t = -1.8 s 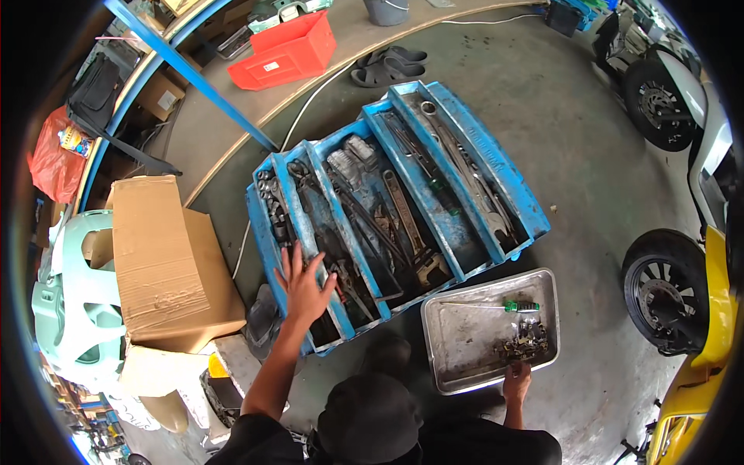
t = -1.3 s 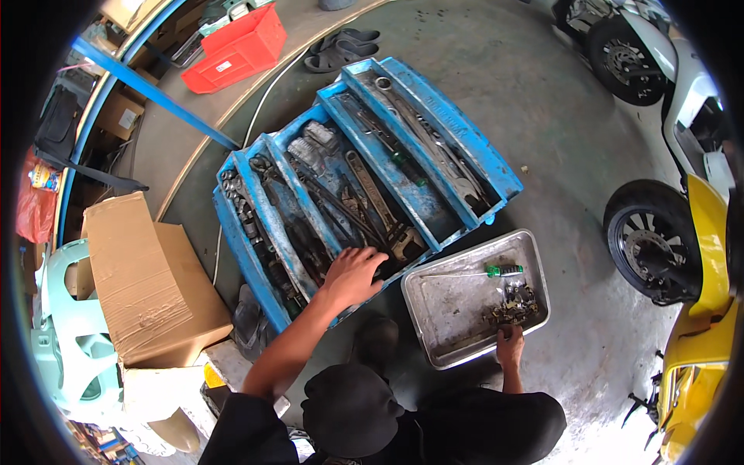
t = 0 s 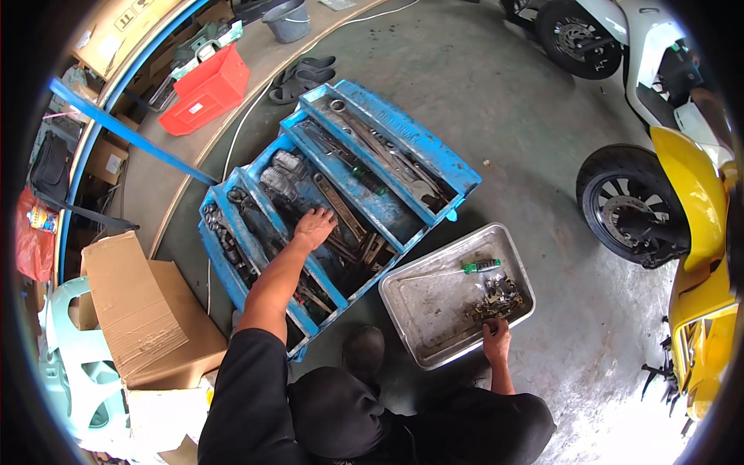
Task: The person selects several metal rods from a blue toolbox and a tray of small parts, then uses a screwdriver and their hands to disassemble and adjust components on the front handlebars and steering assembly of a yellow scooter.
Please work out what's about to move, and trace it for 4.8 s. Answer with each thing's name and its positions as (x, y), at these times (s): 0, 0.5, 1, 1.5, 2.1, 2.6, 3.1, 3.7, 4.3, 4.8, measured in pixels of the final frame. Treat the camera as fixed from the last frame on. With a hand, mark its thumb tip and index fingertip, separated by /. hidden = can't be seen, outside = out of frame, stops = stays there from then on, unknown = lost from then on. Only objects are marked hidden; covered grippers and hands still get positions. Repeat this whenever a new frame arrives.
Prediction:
metal parts tray: (457, 295) (456, 296) (461, 301) (492, 298) (498, 298) (498, 298) (498, 298) (501, 291) (502, 280) (489, 292)
bunch of metal T-handle rods: (325, 236) (305, 228) (248, 224) (349, 307) (443, 296) (435, 302) (421, 314) (405, 292) (409, 288) hidden
green-handled screwdriver: (468, 269) (468, 269) (468, 269) (468, 269) (468, 269) (468, 269) (468, 269) (468, 269) (468, 269) (453, 282)
left hand: (317, 232)/(329, 222) (306, 228)/(307, 226) (238, 239)/(236, 222) (332, 294)/(338, 291) (431, 315)/(451, 287) (373, 336)/(368, 323) (382, 330)/(392, 331) (358, 310)/(362, 318) (358, 320)/(355, 324) (346, 331)/(346, 322)
right hand: (485, 324)/(487, 321) (484, 328)/(486, 325) (496, 327)/(500, 323) (523, 311)/(529, 302) (421, 316)/(420, 330) (419, 299)/(418, 311) (409, 317)/(407, 320) (444, 351)/(454, 336) (463, 346)/(458, 336) (448, 303)/(440, 292)

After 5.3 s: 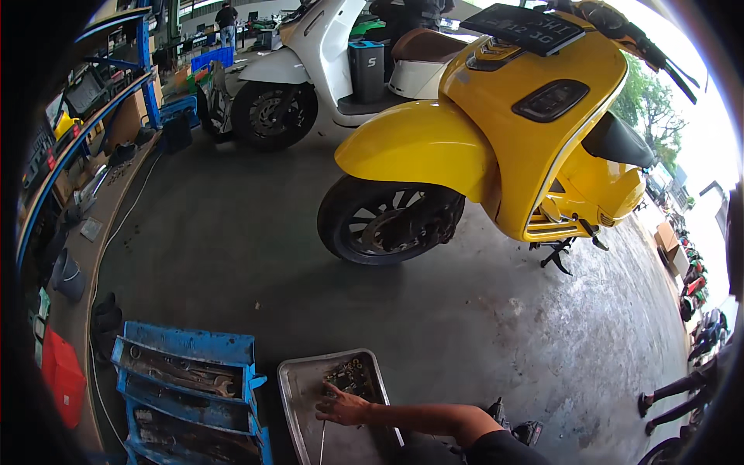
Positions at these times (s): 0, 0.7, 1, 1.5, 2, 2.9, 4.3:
green-handled screwdriver: (324, 416) (567, 397) (636, 358) (712, 280) (671, 96) (638, 58) (625, 75)
left hand: (315, 453)/(308, 447) (373, 420)/(352, 413) (343, 447)/(318, 446) (543, 103)/(528, 100) (588, 74)/(570, 58) (570, 72)/(560, 53) (575, 80)/(557, 54)
right hand: (330, 415)/(318, 413) (505, 419)/(503, 409) (573, 448)/(568, 445) (659, 350)/(654, 349) (659, 142)/(653, 148) (619, 97)/(621, 109) (615, 108)/(612, 114)

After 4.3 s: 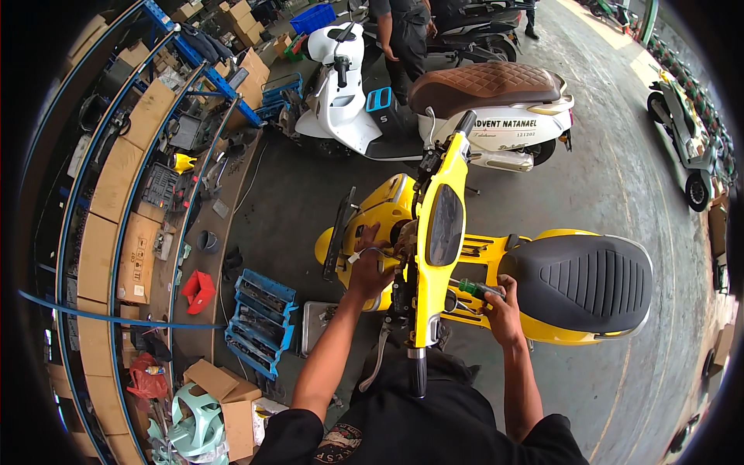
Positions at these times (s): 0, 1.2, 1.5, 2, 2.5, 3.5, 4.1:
right hand: (497, 284)/(488, 287) (491, 294)/(484, 286) (481, 298)/(481, 288) (483, 297)/(480, 291) (473, 302)/(474, 295) (473, 308)/(477, 291) (475, 306)/(479, 291)

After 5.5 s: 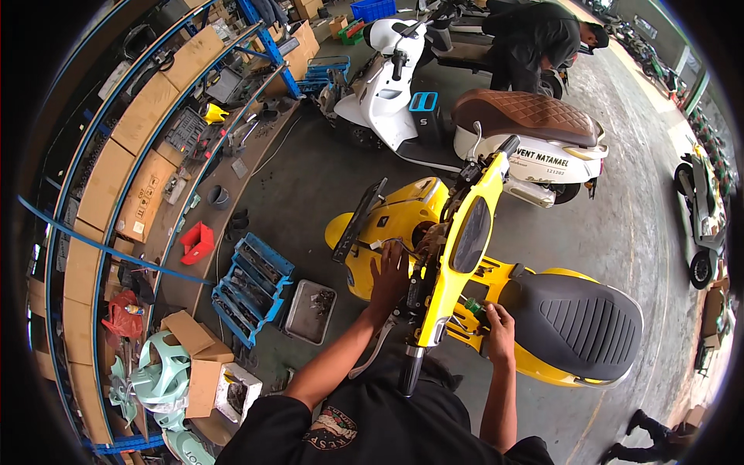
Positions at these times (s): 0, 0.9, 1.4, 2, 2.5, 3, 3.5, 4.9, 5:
green-handled screwdriver: (473, 307) (473, 304) (485, 312) (492, 317) (480, 309) (473, 310) (474, 307) stops
left hand: (403, 269)/(402, 248) (402, 275)/(406, 250) (418, 288)/(408, 252) (421, 291)/(414, 254) (410, 291)/(408, 253) (398, 290)/(403, 250) (397, 326)/(396, 307) (412, 330)/(412, 314) (413, 331)/(412, 314)

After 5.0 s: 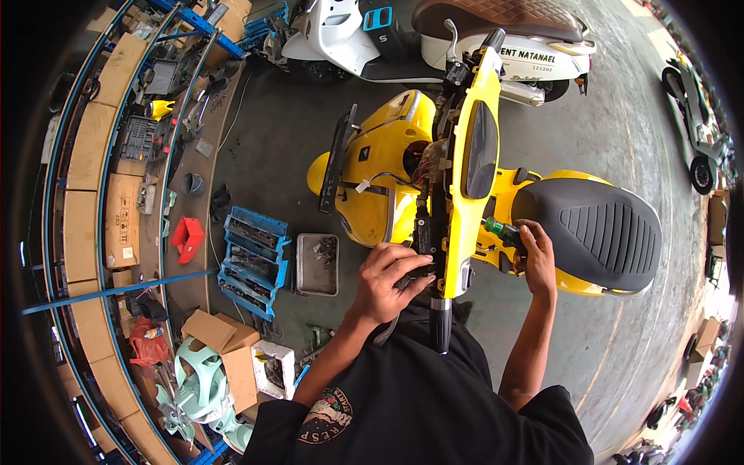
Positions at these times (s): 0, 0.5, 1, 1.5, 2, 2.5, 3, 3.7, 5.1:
green-handled screwdriver: (494, 226) (493, 230) (496, 238) (492, 249) (492, 249) (492, 239) (492, 235) (489, 231) (487, 237)
left hand: (431, 276)/(427, 257) (405, 207)/(381, 167) (417, 207)/(386, 162) stops
right hand: (521, 232)/(515, 224) (509, 232)/(508, 223) (509, 236)/(507, 234) (502, 236)/(494, 247) (510, 238)/(498, 236) (508, 234)/(501, 231) (500, 251)/(502, 235) (500, 248)/(503, 230) (500, 252)/(501, 241)

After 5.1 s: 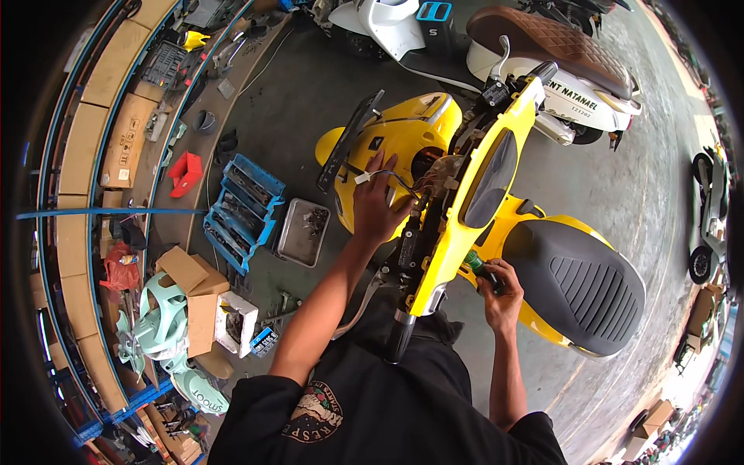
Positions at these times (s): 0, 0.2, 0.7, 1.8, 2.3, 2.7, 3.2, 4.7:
green-handled screwdriver: (473, 259) (472, 261) (478, 257) (480, 256) (480, 254) (482, 255) (477, 259) (452, 354)
right hand: (481, 278)/(487, 267) (490, 267)/(485, 263) (491, 267)/(494, 256) (497, 262)/(496, 247) (494, 259)/(493, 252) (494, 261)/(498, 249) (480, 268)/(483, 253) (419, 341)/(449, 350)

